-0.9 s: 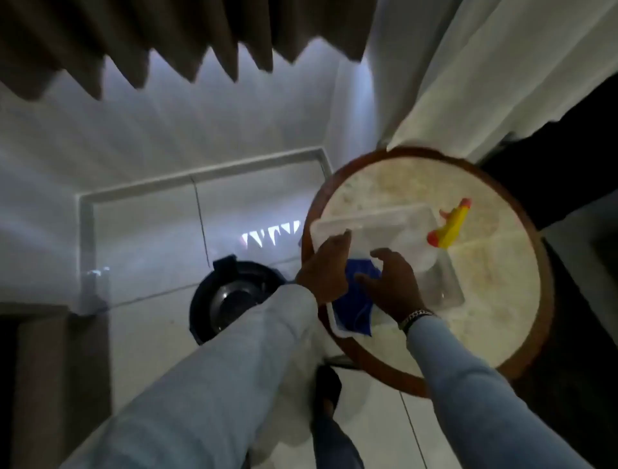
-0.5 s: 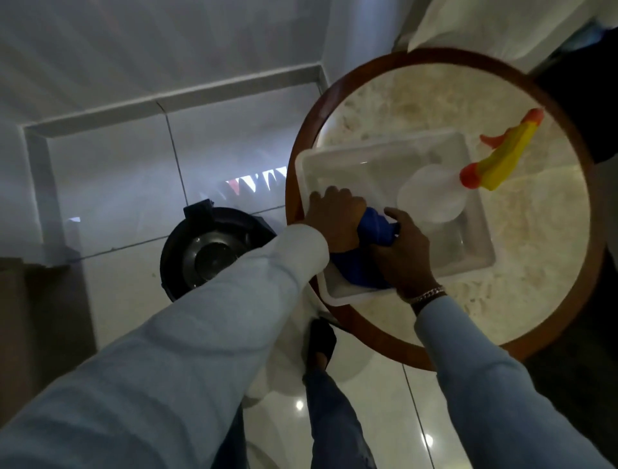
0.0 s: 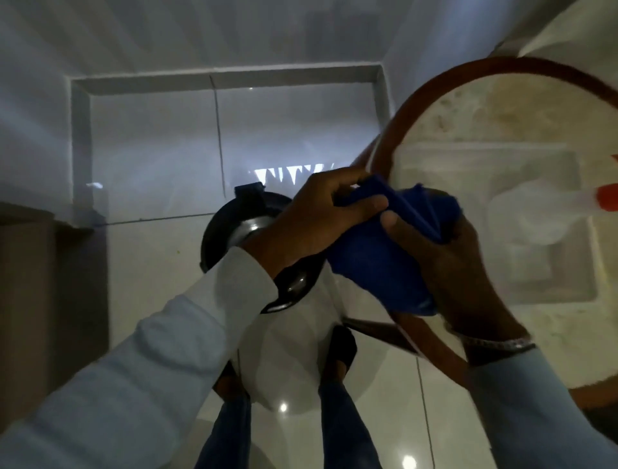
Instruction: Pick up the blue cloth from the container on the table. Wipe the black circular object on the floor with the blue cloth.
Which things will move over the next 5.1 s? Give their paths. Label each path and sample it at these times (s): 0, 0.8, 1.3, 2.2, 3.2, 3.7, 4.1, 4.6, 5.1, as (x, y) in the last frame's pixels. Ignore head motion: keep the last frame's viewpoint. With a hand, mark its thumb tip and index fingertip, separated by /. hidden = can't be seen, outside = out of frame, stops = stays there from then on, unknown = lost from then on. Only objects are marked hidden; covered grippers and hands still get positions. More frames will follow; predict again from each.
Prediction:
blue cloth: (388, 247) (270, 235) (275, 244) (279, 260) (270, 259) (251, 252) (252, 226) (251, 251) (245, 251)
left hand: (384, 199)/(386, 190) (256, 280)/(245, 216) (255, 279)/(244, 217) (256, 281)/(244, 217) (288, 277)/(276, 243) (265, 259)/(253, 236) (269, 231)/(253, 208) (262, 265)/(254, 237) (258, 263)/(245, 241)
right hand: (388, 215)/(396, 199) (264, 243)/(260, 226) (256, 261)/(272, 232) (267, 267)/(281, 242) (277, 217)/(274, 201) (271, 217)/(275, 200) (270, 223)/(276, 200) (275, 217)/(275, 199) (276, 219)/(275, 200)

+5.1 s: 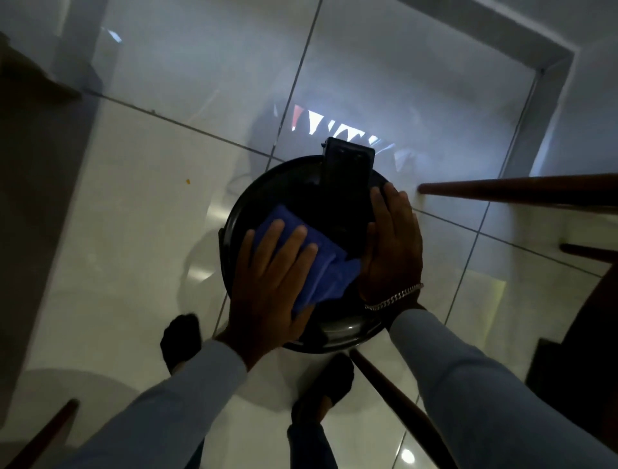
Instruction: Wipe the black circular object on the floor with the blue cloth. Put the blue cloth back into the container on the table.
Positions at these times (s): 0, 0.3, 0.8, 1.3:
blue cloth: (303, 259) (296, 301) (320, 328) (559, 464)
left hand: (314, 284)/(308, 240) (321, 319)/(302, 279) (299, 322)/(282, 271) (577, 401)/(537, 312)
right hand: (367, 225)/(378, 193) (358, 228)/(364, 196) (355, 320)/(384, 288) outside

